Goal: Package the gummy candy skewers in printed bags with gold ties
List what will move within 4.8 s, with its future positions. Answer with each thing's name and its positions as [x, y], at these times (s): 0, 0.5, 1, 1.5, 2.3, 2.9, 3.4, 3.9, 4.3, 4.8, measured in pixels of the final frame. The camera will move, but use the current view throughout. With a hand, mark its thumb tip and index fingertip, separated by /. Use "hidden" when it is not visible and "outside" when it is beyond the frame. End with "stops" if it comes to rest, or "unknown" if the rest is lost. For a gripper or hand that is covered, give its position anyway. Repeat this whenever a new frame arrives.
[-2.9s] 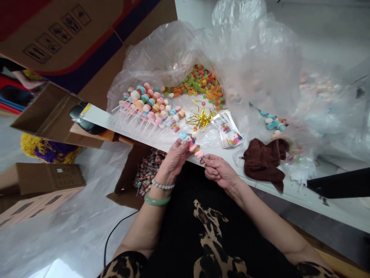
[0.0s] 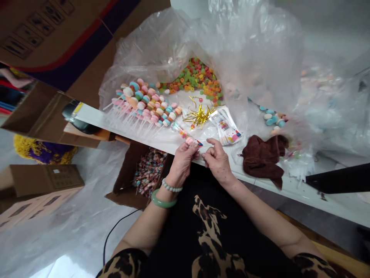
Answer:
pastel candy skewer with blue tip: [186, 137] [180, 140] [171, 140] [183, 125] [168, 120] [187, 126] [193, 126] [199, 129] [199, 191] [197, 149]
clear printed candy bag: [186, 136] [179, 138] [168, 138] [184, 121] [168, 118] [188, 123] [193, 123] [200, 126] [201, 194] [200, 148]
gold twist tie: hidden hidden hidden hidden [196, 104] [193, 126] [192, 138] [195, 142] [190, 171] [184, 150]
left hand: [202, 144]/[198, 145] [192, 141]/[192, 146] [187, 144]/[191, 140] [183, 139]/[185, 145] [171, 130]/[171, 137] [189, 134]/[187, 141] [194, 137]/[191, 144] [195, 140]/[192, 150] [193, 171]/[186, 171] [185, 153]/[189, 155]
right hand: [202, 154]/[202, 141] [198, 157]/[192, 154] [184, 146]/[186, 155] [176, 129]/[180, 128] [200, 105]/[196, 106] [199, 126]/[196, 129] [197, 140]/[190, 139] [194, 145]/[197, 137] [192, 172]/[195, 178] [186, 152]/[189, 161]

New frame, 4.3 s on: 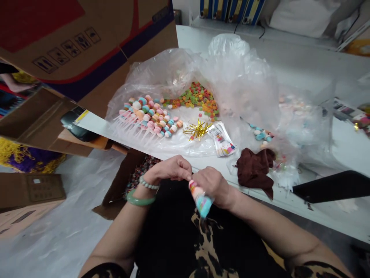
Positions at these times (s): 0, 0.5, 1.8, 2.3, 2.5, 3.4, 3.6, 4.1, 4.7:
pastel candy skewer with blue tip: [199, 198] [199, 158] hidden hidden hidden hidden hidden hidden hidden
clear printed candy bag: [201, 201] [201, 158] hidden hidden hidden hidden hidden hidden hidden
gold twist tie: [191, 178] [186, 159] hidden hidden hidden hidden hidden hidden hidden
clear printed candy bag: hidden hidden [225, 139] [198, 154] [177, 153] [159, 129] [163, 127] [172, 121] [185, 121]
pastel candy skewer with orange tip: [174, 128] [174, 128] [174, 128] [174, 128] [174, 128] [187, 130] [192, 134] [199, 133] [201, 139]
left hand: [194, 178]/[188, 179] [187, 161]/[190, 164] [202, 165]/[204, 167] [198, 152]/[198, 151] [177, 151]/[177, 151] [160, 124]/[160, 126] [162, 121]/[161, 121] [173, 117]/[172, 118] [192, 118]/[192, 124]
right hand: [193, 180]/[195, 186] [188, 160]/[191, 169] [239, 137]/[237, 140] [200, 148]/[202, 158] [181, 146]/[186, 155] [193, 140]/[194, 144] [201, 144]/[203, 149] [214, 144]/[214, 149] [218, 149]/[215, 154]

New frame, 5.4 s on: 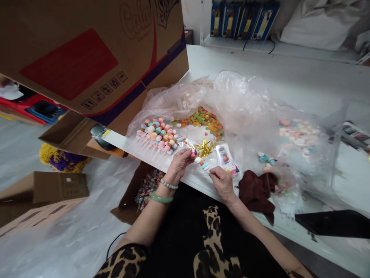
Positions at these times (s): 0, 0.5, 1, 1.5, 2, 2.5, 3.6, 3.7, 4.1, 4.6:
clear printed candy bag: [186, 148] [190, 149] [185, 147] [187, 149] [185, 148] [188, 146] [182, 151] [184, 150] [189, 148] [195, 152]
left hand: [194, 149]/[192, 152] [195, 151]/[196, 154] [192, 150]/[193, 148] [193, 151]/[195, 151] [190, 149]/[191, 153] [191, 150]/[193, 154] [185, 146]/[184, 149] [185, 147]/[187, 149] [194, 152]/[195, 155] [199, 156]/[201, 159]
right hand: [211, 173]/[210, 177] [207, 174]/[208, 176] [207, 171]/[208, 173] [202, 175]/[204, 177] [206, 169]/[205, 172] [205, 170]/[206, 173] [205, 170]/[206, 173] [206, 170]/[206, 173] [205, 171]/[205, 173] [206, 169]/[206, 172]

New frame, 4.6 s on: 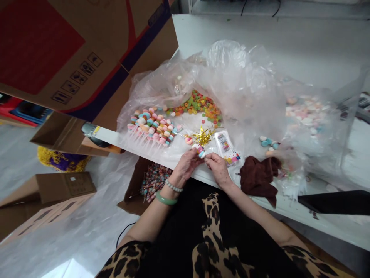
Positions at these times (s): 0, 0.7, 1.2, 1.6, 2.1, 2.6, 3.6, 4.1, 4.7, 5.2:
clear printed candy bag: [191, 142] [188, 147] [183, 146] [188, 149] [185, 148] [190, 149] [189, 146] [183, 145] [187, 141] [181, 146]
pastel candy skewer with orange tip: [196, 147] [193, 150] [191, 150] [192, 152] [192, 152] [192, 151] [190, 147] [185, 146] [189, 143] [182, 148]
left hand: [195, 146]/[199, 149] [191, 142]/[191, 145] [181, 139]/[184, 141] [189, 142]/[194, 147] [186, 143]/[188, 146] [193, 145]/[193, 149] [195, 150]/[198, 152] [197, 158]/[195, 161] [203, 160]/[202, 161] [194, 148]/[199, 157]
right hand: [205, 159]/[204, 162] [206, 157]/[204, 160] [203, 158]/[202, 162] [202, 160]/[201, 163] [202, 158]/[207, 163] [199, 157]/[204, 164] [199, 161]/[202, 161] [201, 166]/[200, 169] [204, 161]/[197, 155] [197, 162]/[192, 160]

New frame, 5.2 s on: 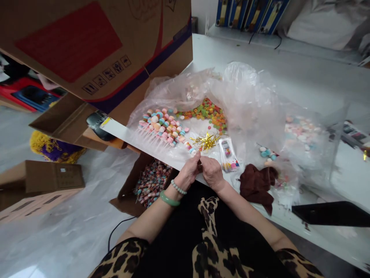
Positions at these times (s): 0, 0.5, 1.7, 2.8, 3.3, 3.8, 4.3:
clear printed candy bag: [189, 147] [186, 149] [178, 149] [199, 145] [189, 135] [191, 136] [195, 140]
pastel candy skewer with orange tip: [190, 148] [188, 151] [180, 150] [198, 148] [188, 137] [190, 138] [194, 142]
left hand: [202, 150]/[205, 159] [199, 150]/[204, 154] [196, 150]/[198, 150] [197, 155]/[197, 163] [186, 145]/[187, 152] [190, 148]/[189, 155] [193, 151]/[191, 158]
right hand: [203, 163]/[198, 161] [198, 160]/[196, 161] [196, 159]/[194, 155] [196, 145]/[198, 149] [226, 133]/[225, 133] unknown

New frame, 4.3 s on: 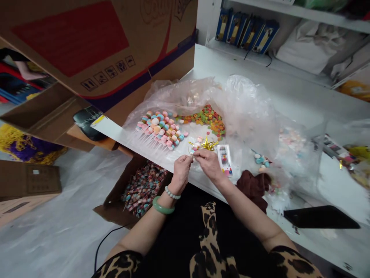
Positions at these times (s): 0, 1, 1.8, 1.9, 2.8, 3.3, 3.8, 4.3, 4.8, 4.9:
clear printed candy bag: [197, 144] [208, 173] [202, 144] [194, 170] hidden hidden hidden hidden hidden hidden
pastel candy skewer with orange tip: [195, 147] [206, 173] [200, 146] [193, 167] hidden hidden hidden hidden hidden hidden
gold twist tie: [193, 155] [193, 178] [192, 147] [194, 153] hidden hidden hidden hidden hidden hidden
clear printed candy bag: hidden hidden hidden hidden [225, 160] [228, 161] [189, 160] [151, 160] [151, 157] [156, 157]
pastel candy skewer with pink tip: [178, 141] [178, 141] [178, 141] [178, 141] [178, 141] [178, 141] [178, 141] [178, 141] [186, 144] [188, 146]
left hand: [194, 156]/[192, 162] [196, 178]/[195, 180] [191, 152]/[193, 154] [189, 156]/[198, 168] [145, 190]/[145, 181] [208, 177]/[209, 177] [195, 160]/[196, 161] [158, 160]/[157, 160] [159, 158]/[159, 156] [163, 156]/[162, 156]
right hand: [200, 155]/[195, 156] [195, 181]/[190, 178] [192, 151]/[198, 159] [193, 158]/[198, 164] [225, 161]/[228, 159] [243, 160]/[239, 159] [194, 157]/[197, 165] [173, 159]/[167, 156] [191, 158]/[190, 158] [193, 157]/[192, 157]

